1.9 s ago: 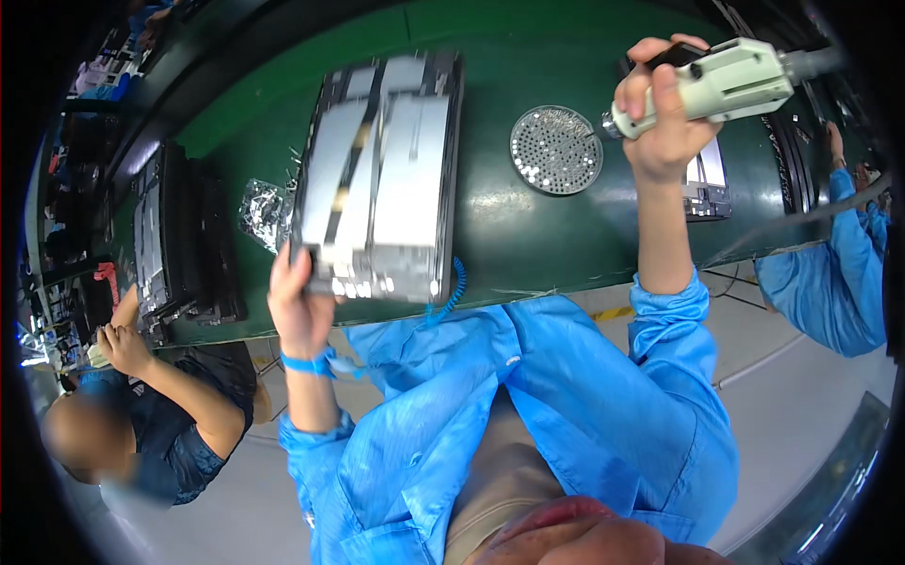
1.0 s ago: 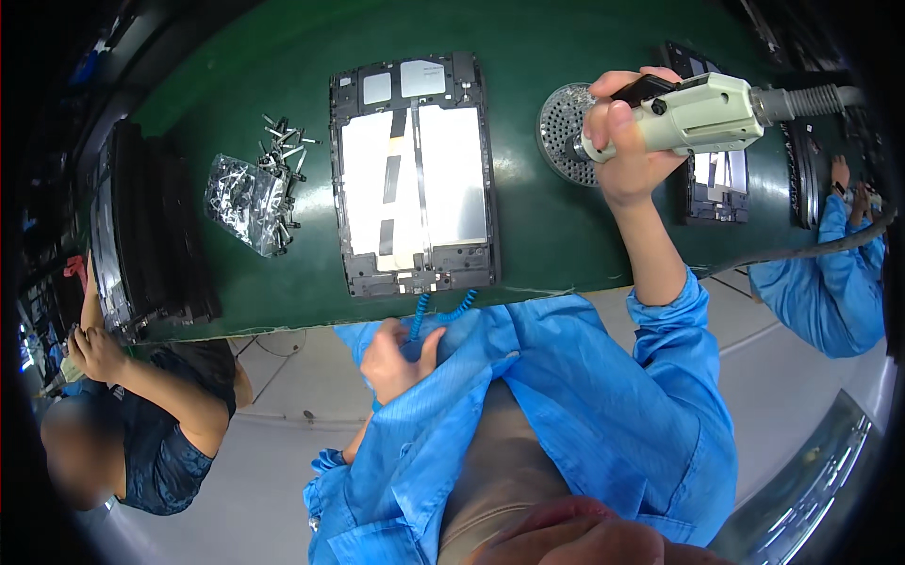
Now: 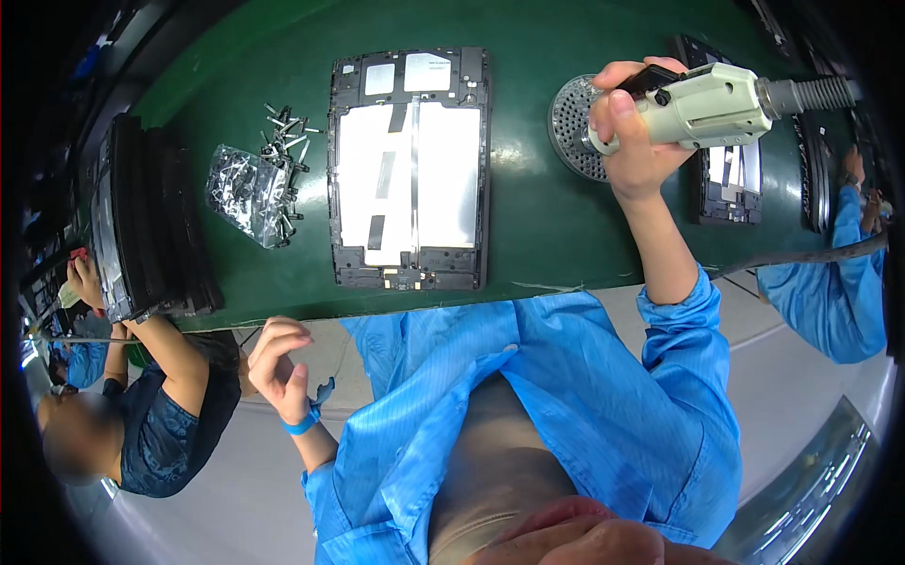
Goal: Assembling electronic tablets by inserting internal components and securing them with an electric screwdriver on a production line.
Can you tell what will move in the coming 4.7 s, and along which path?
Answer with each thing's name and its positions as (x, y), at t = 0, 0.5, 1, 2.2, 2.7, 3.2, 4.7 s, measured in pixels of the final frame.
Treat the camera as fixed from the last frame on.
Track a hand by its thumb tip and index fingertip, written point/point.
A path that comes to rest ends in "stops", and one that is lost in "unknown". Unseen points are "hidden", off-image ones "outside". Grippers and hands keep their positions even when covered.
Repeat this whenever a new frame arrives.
pale green electric screwdriver: (686, 109) (682, 129) (679, 133) (723, 82) outside outside (454, 19)
open tablet chassis: (410, 169) (410, 169) (406, 171) (458, 174) (458, 174) (458, 174) (479, 224)
small black and silver component: hidden hidden hidden (297, 137) (356, 78) (389, 61) (413, 119)
left hand: (310, 366)/(307, 341) (346, 270)/(342, 242) (354, 226)/(343, 175) (293, 142)/(292, 136) (338, 88)/(343, 76) (374, 58)/(375, 52) (397, 123)/(400, 120)
right hand: (614, 92)/(647, 62) (603, 96)/(657, 65) (603, 123)/(659, 66) (681, 55)/outside unknown

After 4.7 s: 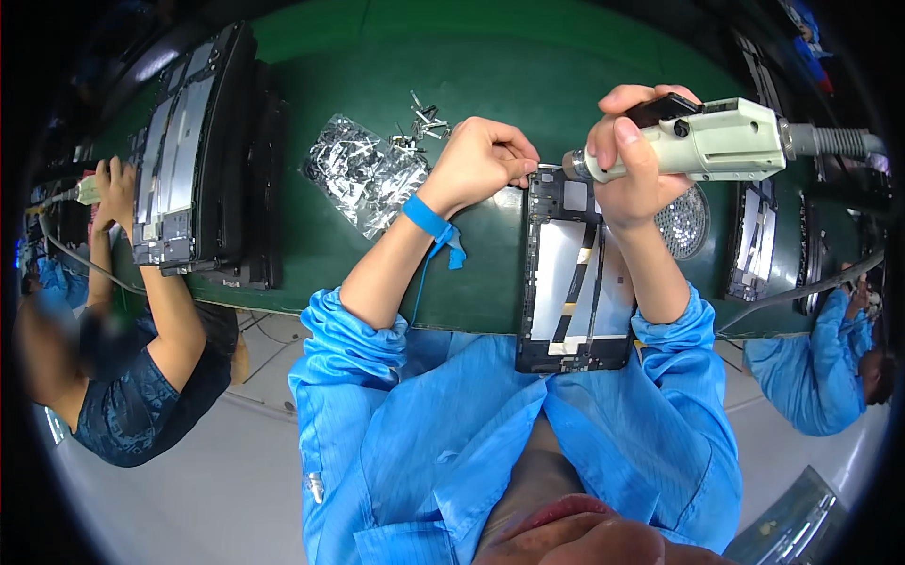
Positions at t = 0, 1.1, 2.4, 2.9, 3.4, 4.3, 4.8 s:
pale green electric screwdriver: (686, 144) (637, 148) (635, 145) (823, 178) (840, 216) (825, 189) (783, 228)
open tablet chassis: (577, 271) (566, 272) (568, 278) (575, 265) (284, 148) (88, 201) (88, 201)
left hand: (530, 165)/(533, 163) (534, 164)/(536, 164) (530, 166)/(536, 161) (535, 360)/(503, 299) (194, 319)/(178, 253) (162, 209)/(114, 117) unknown
right hand: (624, 123)/(658, 84) (580, 134)/(619, 87) (566, 138)/(599, 92) unknown

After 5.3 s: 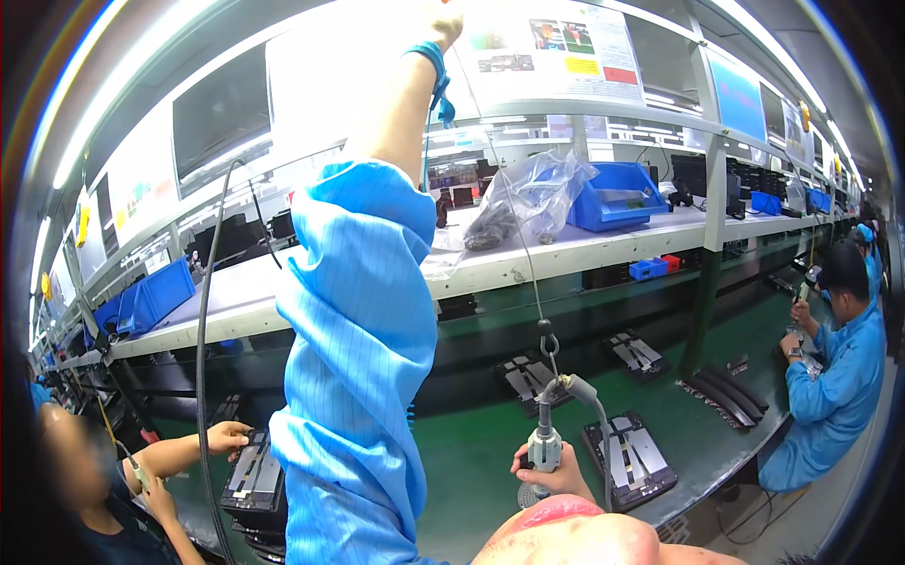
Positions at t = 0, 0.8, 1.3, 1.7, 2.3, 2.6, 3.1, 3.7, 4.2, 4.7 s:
pale green electric screwdriver: (544, 451) (558, 458) (612, 441) (594, 444) (569, 442) (569, 449) (568, 452) (563, 449) stops
open tablet chassis: (529, 381) (529, 381) (529, 381) (499, 380) (457, 480) (460, 499) (462, 499) (464, 515) stops
left hand: outside (475, 106)/(477, 105) (512, 401)/(495, 411) (515, 407)/(508, 412) (426, 528)/(412, 505) (439, 546)/(421, 520) (445, 553)/(430, 530) stops
right hand: (519, 474)/(519, 458) (531, 479)/(535, 462) (586, 451)/(591, 431) (567, 455)/(572, 434) (542, 461)/(545, 431) (538, 460)/(546, 440) (542, 458)/(553, 437) (539, 459)/(547, 435) (537, 459)/(545, 436) (532, 462)/(538, 439)

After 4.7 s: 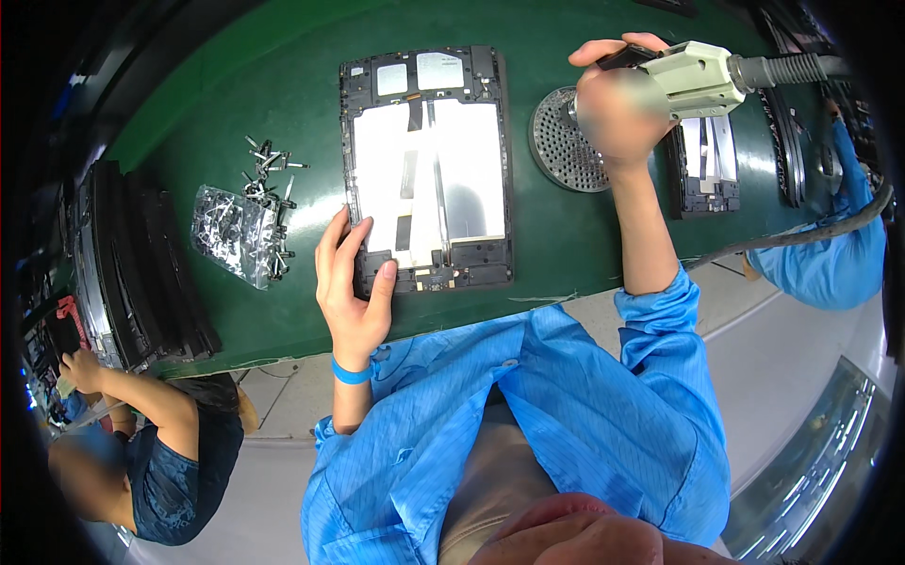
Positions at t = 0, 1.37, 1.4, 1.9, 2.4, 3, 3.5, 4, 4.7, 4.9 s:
pale green electric screwdriver: (672, 82) (696, 63) (697, 62) (676, 44) (674, 43) (649, 37) (626, 32) (427, 43) (403, 58) (398, 59)
open tablet chassis: (427, 169) (427, 169) (427, 169) (427, 169) (427, 169) (427, 169) (455, 224) (434, 244) stops
small black and silver component: hidden (287, 173) (288, 173) (323, 144) (368, 89) (378, 83) (384, 113) (390, 130) stops
left hand: (389, 261)/(368, 222) (297, 188)/(289, 172) (294, 191)/(287, 175) (313, 150)/(318, 142) (350, 95)/(351, 74) (362, 89)/(361, 81) (367, 119)/(371, 111) (376, 135)/(380, 130) stops
right hand: (597, 79)/(624, 36) (633, 18)/outside (636, 11)/outside (598, 1)/outside (588, 8)/outside unknown

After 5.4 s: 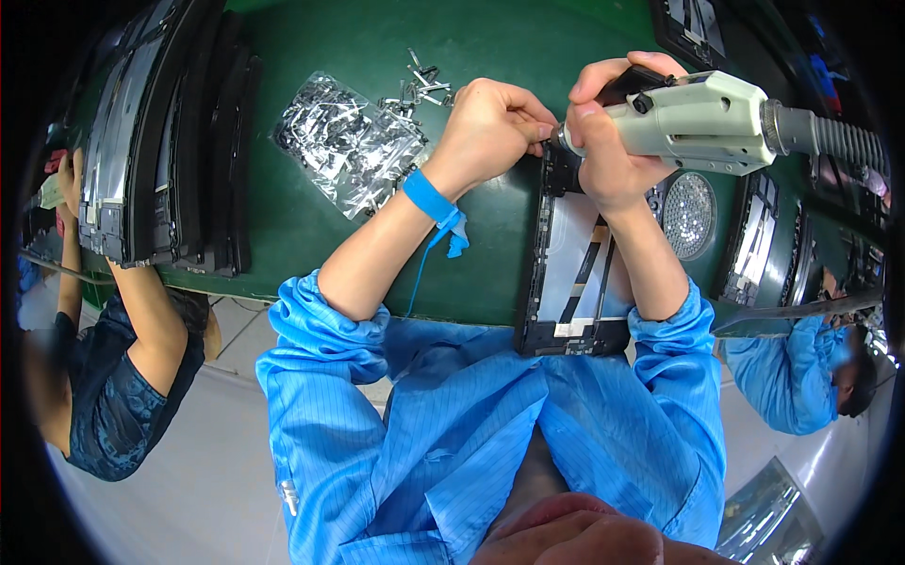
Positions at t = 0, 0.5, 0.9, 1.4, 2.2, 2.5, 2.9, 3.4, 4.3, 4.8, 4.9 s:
pale green electric screwdriver: (676, 124) (674, 130) (827, 155) (856, 224) (863, 255) (871, 291) (869, 303) (784, 255) (759, 245) (747, 271) (746, 261)
open tablet chassis: (574, 256) (574, 256) (603, 248) (381, 110) (108, 115) stops
open tablet chassis: (690, 24) (690, 24) (690, 24) (690, 24) (690, 24) (690, 24) (665, 1) (636, 224) (618, 224) stops
left hand: (545, 128)/(551, 125) (543, 126)/(551, 123) (556, 299)/(535, 236) (294, 308)/(197, 191) unknown
right hand: (579, 96)/(631, 49) (574, 106)/(622, 58) (802, 114)/(848, 105) unknown

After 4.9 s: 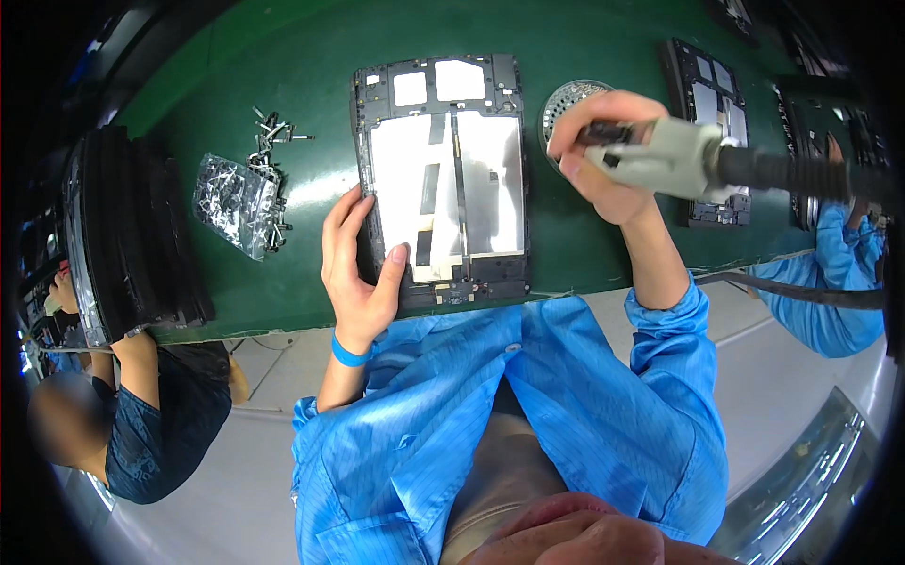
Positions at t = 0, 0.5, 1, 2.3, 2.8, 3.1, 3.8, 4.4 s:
pale green electric screwdriver: (653, 155) (674, 149) (701, 140) (697, 13) (685, 4) outside (433, 56) (417, 64)
open tablet chassis: (441, 182) (440, 187) (428, 192) (441, 184) (441, 184) (438, 194) (420, 241) (381, 245)
small black and silver component: hidden hidden hidden (382, 62) (389, 64) (387, 74) (401, 128) (399, 128)
left hand: (402, 244)/(370, 199) (404, 243)/(373, 198) (397, 249)/(367, 201) (367, 62)/(372, 53) (371, 64)/(373, 59) (370, 77)/(371, 71) (389, 133)/(392, 129) (374, 133)/(392, 127)
right hand: (568, 158)/(586, 102) (590, 135)/(643, 85) (615, 121)/(684, 61) unknown

